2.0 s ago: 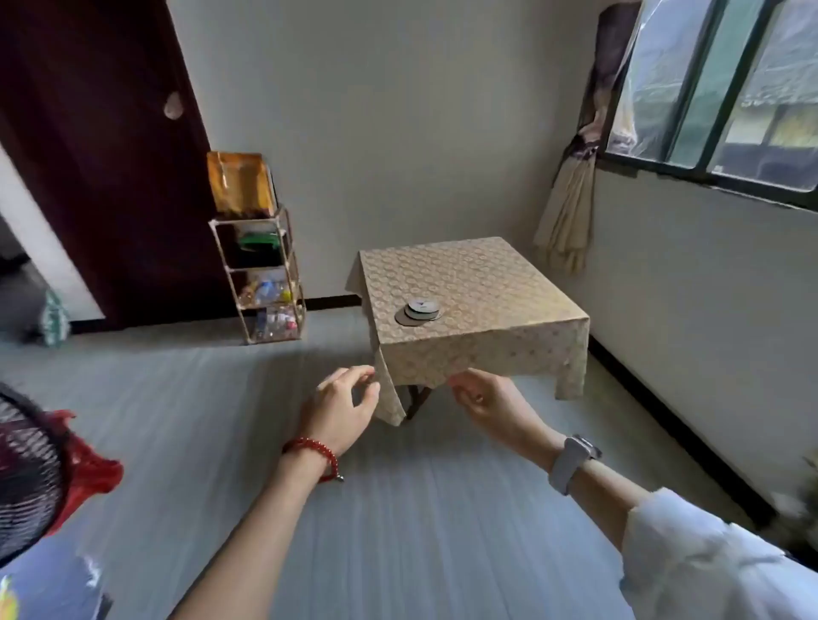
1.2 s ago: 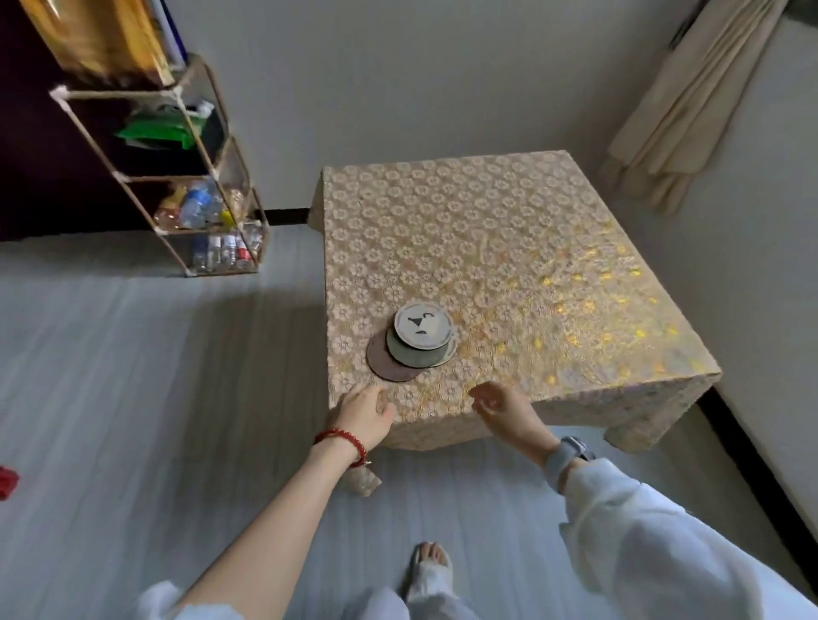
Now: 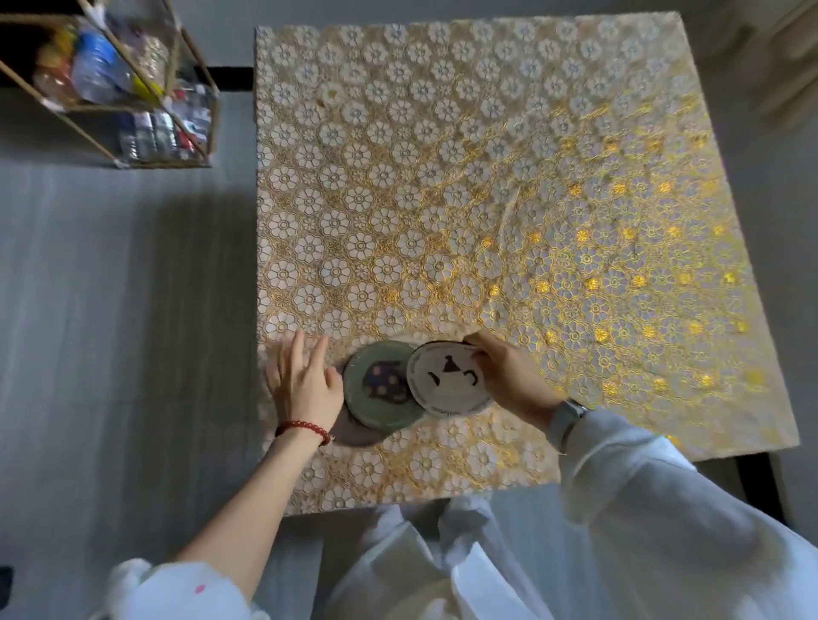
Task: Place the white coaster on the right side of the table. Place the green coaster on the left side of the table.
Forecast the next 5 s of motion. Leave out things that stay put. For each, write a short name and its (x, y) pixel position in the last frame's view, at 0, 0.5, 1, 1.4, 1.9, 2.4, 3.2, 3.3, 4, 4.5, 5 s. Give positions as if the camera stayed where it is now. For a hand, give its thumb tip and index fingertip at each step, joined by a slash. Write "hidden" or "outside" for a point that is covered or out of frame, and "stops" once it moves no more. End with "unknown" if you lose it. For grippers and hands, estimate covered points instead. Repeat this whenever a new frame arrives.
white teapot coaster: (450, 377) (532, 418) (532, 419) (531, 418) (534, 420) (533, 420) (541, 423) stops
green teapot coaster: (383, 385) (383, 385) (383, 385) (383, 385) (383, 385) (383, 385) (383, 385) (383, 385) (383, 385) (389, 379) (337, 292)
left hand: (329, 366)/(324, 337) (500, 445)/(483, 401) (519, 461)/(484, 393) (517, 460)/(487, 391) (520, 460)/(490, 392) (521, 460)/(489, 391) (409, 469)/(397, 435) (354, 472)/(344, 441) (144, 422)/(159, 390) (257, 307)/(285, 276) (306, 261)/(345, 240)
right hand: (479, 347)/(463, 340) (561, 384)/(548, 362) (577, 422)/(573, 402) (579, 430)/(574, 398) (580, 432)/(578, 393) (575, 436)/(576, 397) (489, 459)/(475, 435) (429, 469)/(417, 452) (243, 434)/(251, 413) (374, 387)/(432, 387) (342, 303)/(354, 276)

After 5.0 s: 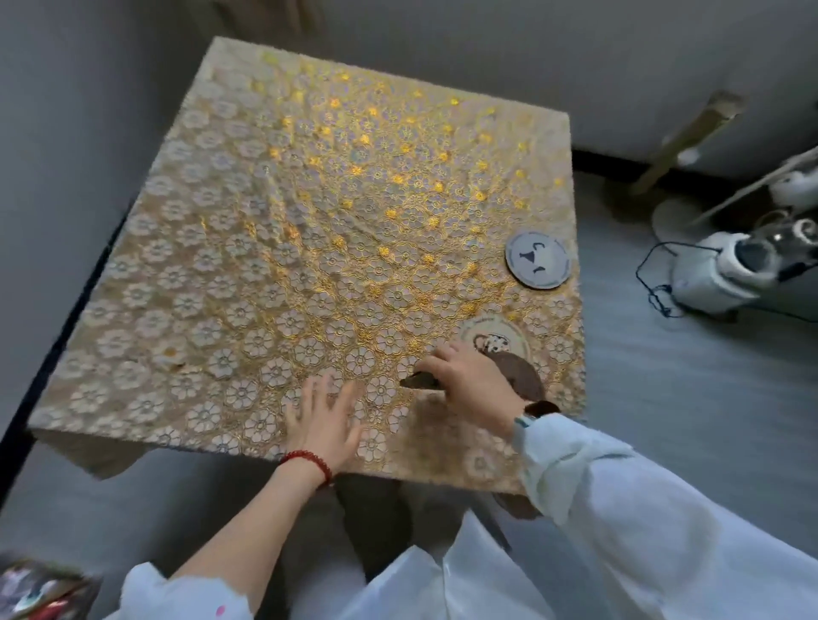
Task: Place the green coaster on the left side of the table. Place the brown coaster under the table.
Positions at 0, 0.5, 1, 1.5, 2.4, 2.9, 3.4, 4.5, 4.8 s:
green teapot coaster: (426, 380) (357, 392) (329, 400) stops
brown coffee cup coaster: (516, 377) (516, 377) (516, 377) (516, 377) (516, 377) (501, 389) (420, 326) outside outside
left hand: (364, 416)/(352, 373) (318, 441)/(301, 385) (311, 431)/(298, 368) (307, 435)/(297, 370) (319, 417)/(298, 353) (410, 399)/(412, 340) (360, 339)/(361, 314) outside outside
right hand: (441, 376)/(416, 360) (393, 404)/(390, 362) (358, 415)/(362, 381) (358, 422)/(362, 394) (386, 409)/(390, 380) (494, 390)/(540, 364) (439, 322)/(434, 308) outside outside

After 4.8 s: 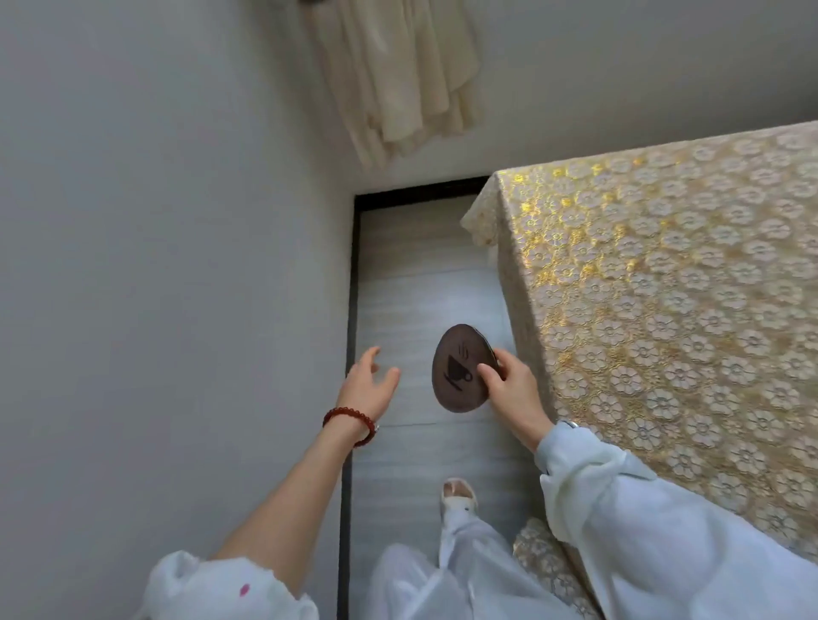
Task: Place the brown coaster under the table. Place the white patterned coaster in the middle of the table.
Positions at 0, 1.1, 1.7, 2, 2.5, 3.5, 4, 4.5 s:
brown coffee cup coaster: (464, 368) (599, 344) (597, 345) (595, 346) (590, 346) (599, 347) stops
left hand: (399, 364)/(379, 344) (555, 333)/(606, 309) (556, 340)/(604, 310) (555, 341)/(603, 310) (550, 343)/(597, 313) (561, 311)/(597, 291) (486, 185)/(493, 175) (456, 89)/(462, 87)
right hand: (484, 366)/(477, 357) (619, 372)/(644, 372) (607, 369)/(644, 360) (605, 372)/(645, 361) (599, 369)/(645, 366) (609, 350)/(630, 354) (529, 203)/(528, 207) (488, 100)/(490, 104)

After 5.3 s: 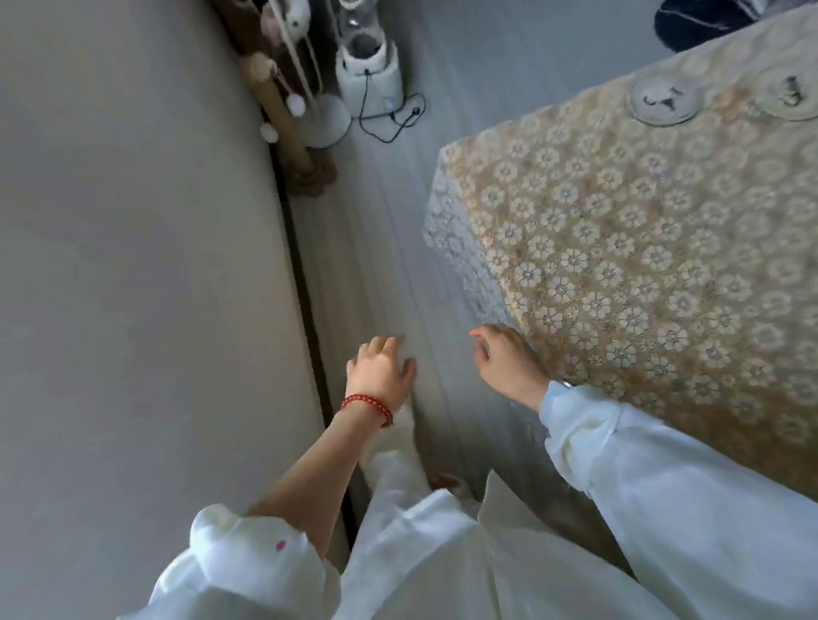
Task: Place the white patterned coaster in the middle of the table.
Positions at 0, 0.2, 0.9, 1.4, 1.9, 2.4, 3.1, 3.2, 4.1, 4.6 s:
cream patterned mug coaster: (789, 91) (789, 91) (789, 91) (785, 89) (779, 106) (604, 267) (576, 309) (575, 309) (573, 316) (571, 318)
left hand: (411, 354)/(400, 331) (449, 274)/(445, 253) (607, 138)/(621, 126) (711, 98)/(728, 76) (706, 96)/(717, 80) (569, 230)/(591, 216) (523, 307)/(573, 271) (527, 306)/(581, 268) (532, 317)/(584, 274) (530, 318)/(582, 278)
right hand: (481, 342)/(473, 330) (508, 284)/(503, 273) (654, 179)/(654, 179) (786, 94)/outside (805, 123)/(812, 120) (652, 270)/(650, 263) (607, 333)/(627, 320) (586, 328)/(619, 326) (558, 341)/(615, 340) (559, 343)/(613, 345)

